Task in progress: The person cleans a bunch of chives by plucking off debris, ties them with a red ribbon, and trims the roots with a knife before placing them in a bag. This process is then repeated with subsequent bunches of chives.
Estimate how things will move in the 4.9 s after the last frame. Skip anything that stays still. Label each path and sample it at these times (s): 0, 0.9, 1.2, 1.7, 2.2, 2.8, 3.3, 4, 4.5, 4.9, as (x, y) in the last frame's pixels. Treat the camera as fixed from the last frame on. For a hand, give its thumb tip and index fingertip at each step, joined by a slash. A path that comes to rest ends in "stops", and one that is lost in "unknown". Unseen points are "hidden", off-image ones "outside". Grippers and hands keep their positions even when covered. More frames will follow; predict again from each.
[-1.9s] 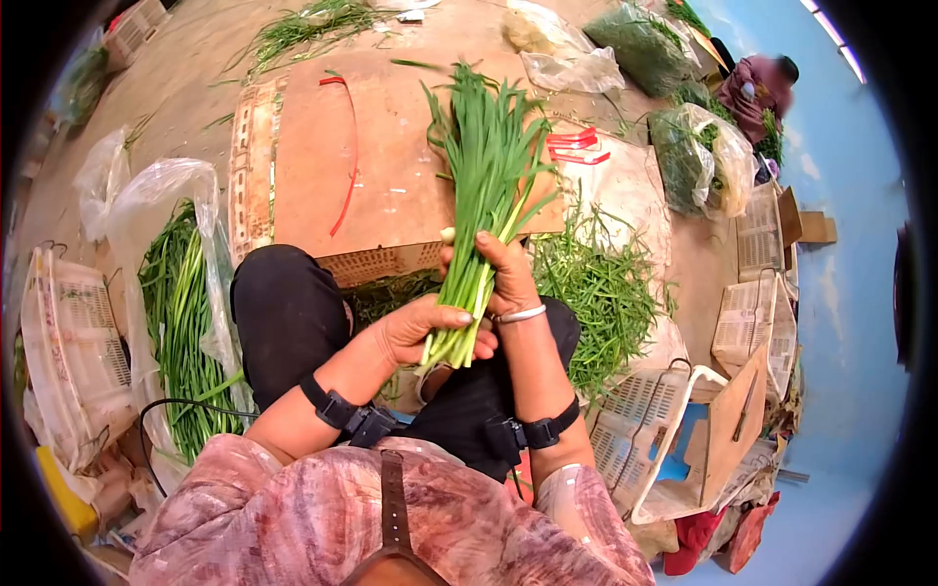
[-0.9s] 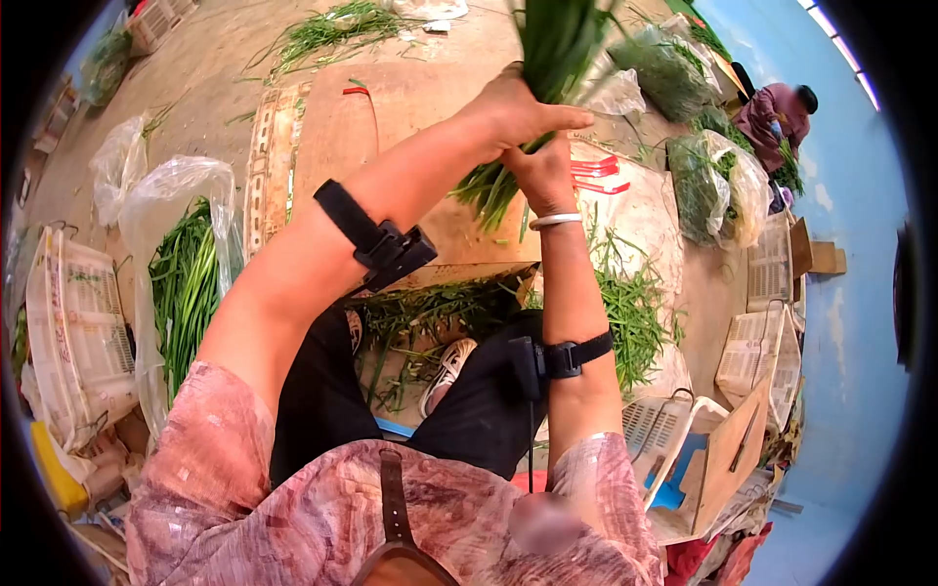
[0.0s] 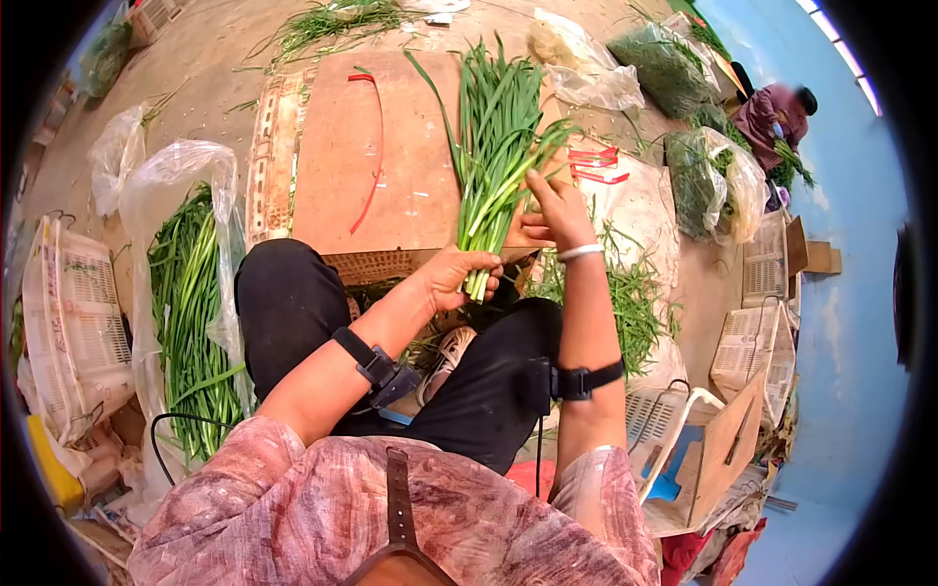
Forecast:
bunch of green chives: (492, 168) (505, 164) (505, 166) (500, 177) (503, 168) (511, 167) (522, 177) (522, 384) (448, 404) (410, 362)
left hand: (497, 254)/(497, 255) (517, 270)/(512, 264) (515, 271)/(511, 266) (509, 262)/(518, 260) (519, 282)/(513, 274) (511, 284)/(504, 277) (527, 288)/(525, 283) (497, 427)/(493, 435) (408, 435)/(408, 449) (371, 371)/(380, 399)
right hand: (528, 173)/(541, 175) (518, 214)/(530, 214) (547, 196)/(560, 189) (517, 252)/(526, 235) (523, 162)/(529, 145) (563, 145)/(564, 147) (664, 300)/(663, 301) (685, 382)/(687, 373) (425, 466)/(401, 358) (442, 345)/(419, 316)

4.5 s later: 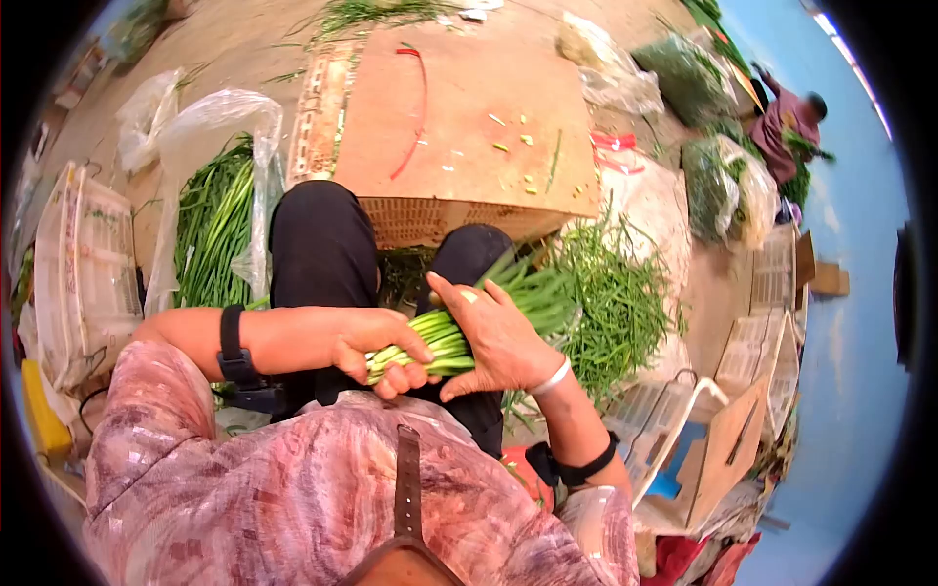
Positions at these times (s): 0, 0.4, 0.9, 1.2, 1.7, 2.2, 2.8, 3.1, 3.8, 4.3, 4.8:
bunch of green chives: (476, 325) (466, 291) (524, 89) (490, 105) (476, 106) (476, 104) (484, 109) (490, 110) (490, 112) (479, 109) (492, 112)
bunch of green chives: hidden hidden hidden hidden hidden hidden (212, 220) (212, 220) (212, 229) (189, 225) (187, 226)
left hand: (433, 357)/(431, 374) (411, 272)/(413, 306) (443, 167)/(438, 131) (450, 183)/(444, 136) (429, 93)/(427, 72) (431, 95)/(416, 72) (199, 206)/(195, 200) (207, 209)/(206, 205) (229, 218)/(221, 207) (201, 211)/(201, 196) (203, 222)/(199, 198)
right hand: (447, 393)/(437, 272) (474, 271)/(457, 238) (490, 77)/(484, 60) (447, 91)/(444, 77) (435, 103)/(434, 80) (440, 126)/(438, 78) (437, 123)/(433, 75) (438, 122)/(436, 76) (441, 122)/(438, 76) (419, 126)/(429, 66) (205, 168)/(234, 120)

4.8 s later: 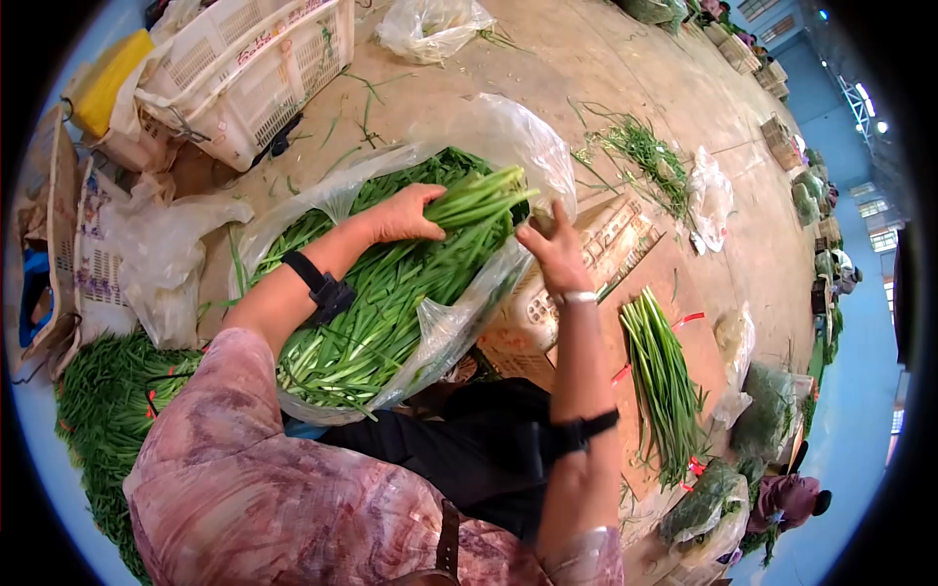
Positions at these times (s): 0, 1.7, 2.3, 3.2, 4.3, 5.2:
bunch of green chives: (428, 220) (682, 572) outside (609, 552) (580, 530) (580, 524)
left hand: (440, 232)/(455, 203) (398, 297)/(417, 255) outside (573, 524)/(580, 514) (544, 521)/(538, 524) (536, 526)/(535, 521)

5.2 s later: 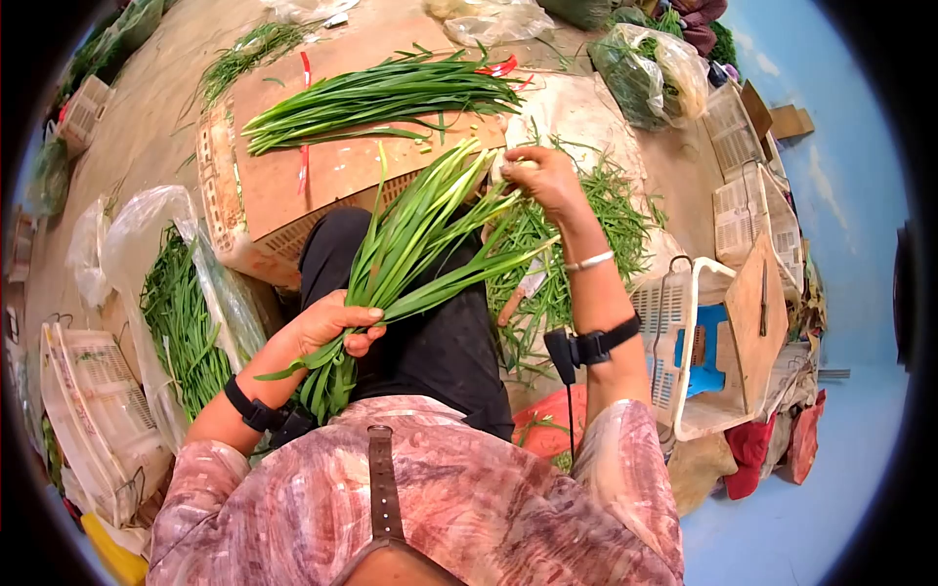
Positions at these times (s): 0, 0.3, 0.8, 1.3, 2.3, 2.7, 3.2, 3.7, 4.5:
bunch of green chives: (396, 256) (391, 254) (394, 254) (393, 258) (399, 276) (404, 295) (416, 287) (406, 216) (381, 276)
left hand: (378, 312)/(384, 308) (376, 309)/(394, 296) (381, 313)/(397, 297) (382, 315)/(399, 299) (396, 344)/(405, 320) (398, 348)/(402, 330) (390, 361)/(398, 340) (321, 258)/(340, 215) (313, 279)/(337, 239)
right hand: (506, 162)/(506, 155) (664, 153)/(669, 152) (511, 211)/(514, 211) (484, 233)/(490, 227) (611, 180)/(607, 178) (423, 175)/(424, 177) (666, 181)/(677, 182) (560, 163)/(561, 114) (503, 263)/(497, 236)

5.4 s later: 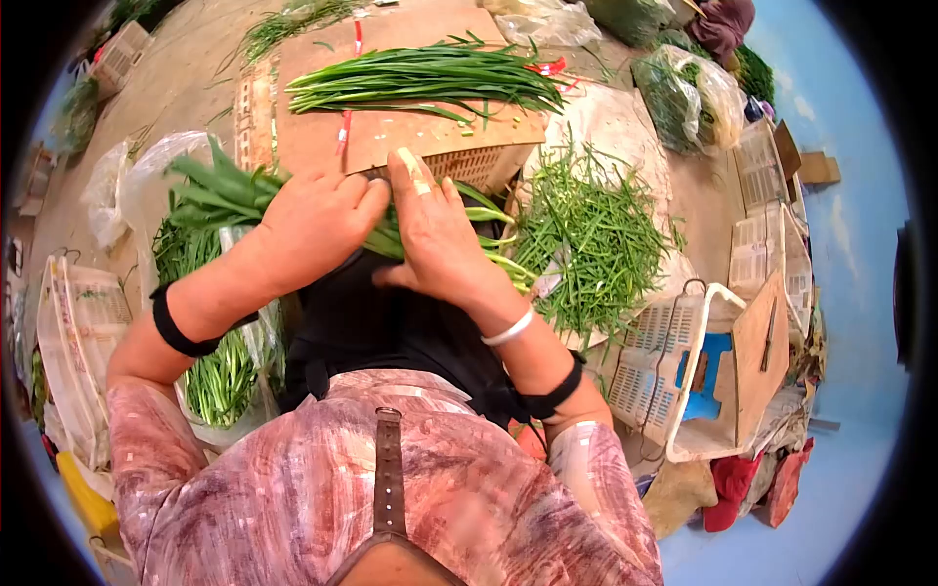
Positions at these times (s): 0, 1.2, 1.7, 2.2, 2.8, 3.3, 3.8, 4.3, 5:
bunch of green chives: (366, 223) (435, 94) (428, 98) outside (526, 34) (529, 195) (447, 199) (413, 22) (371, 53)
left hand: (354, 212)/(380, 180) (441, 147)/(450, 153) (440, 156)/(441, 162) (383, 0)/outside (449, 36)/(427, 2) (433, 195)/(437, 182) (362, 196)/(368, 183) (321, 112)/(324, 127) (360, 106)/(383, 113)
right hand: (392, 249)/(411, 155) (473, 49)/(476, 66) (427, 86)/(406, 100) (355, 53)/(361, 32) (474, 29)/(471, 19) (572, 229)/(557, 220) (425, 216)/(421, 154) (380, 29)/(373, 18) (356, 63)/(335, 51)

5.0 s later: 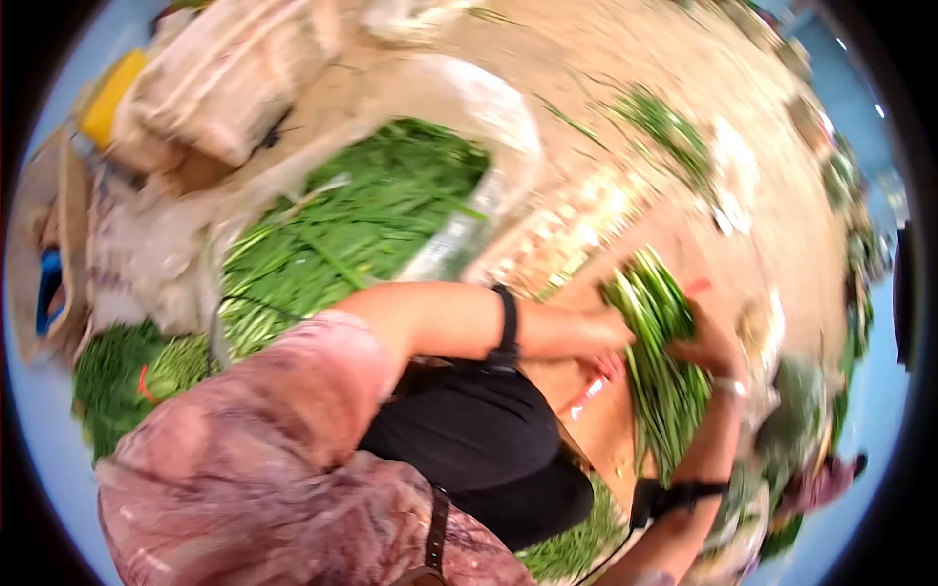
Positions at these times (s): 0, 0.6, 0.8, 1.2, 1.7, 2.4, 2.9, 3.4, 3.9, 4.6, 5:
bunch of green chives: (683, 330) (694, 349) stops
bunch of green chives: hidden hidden hidden hidden hidden hidden (214, 365) (214, 365) (219, 356) (232, 339) (227, 335)
clear plastic bag of chives: (366, 212) (366, 212) (336, 255) (319, 275) (337, 268) (324, 271) (282, 279) stops
left hand: (623, 339)/(621, 362) (304, 213)/(302, 183) (238, 251)/(235, 225) (214, 278)/(219, 257) (216, 241)/(247, 243) (243, 339)/(237, 297) (233, 404)/(223, 359) (225, 391)/(215, 357) (247, 357)/(213, 297) (226, 281)/(219, 249) (246, 322)/(236, 279)
right hand: (671, 340)/(679, 294) (505, 353)/(498, 305) (320, 378)/(300, 333) (324, 401)/(331, 362) (331, 399)/(337, 380) (341, 390)/(352, 363) (278, 387)/(240, 325) (292, 399)/(243, 331) (274, 376)/(226, 308) (261, 345)/(249, 323) (260, 337)/(241, 316)

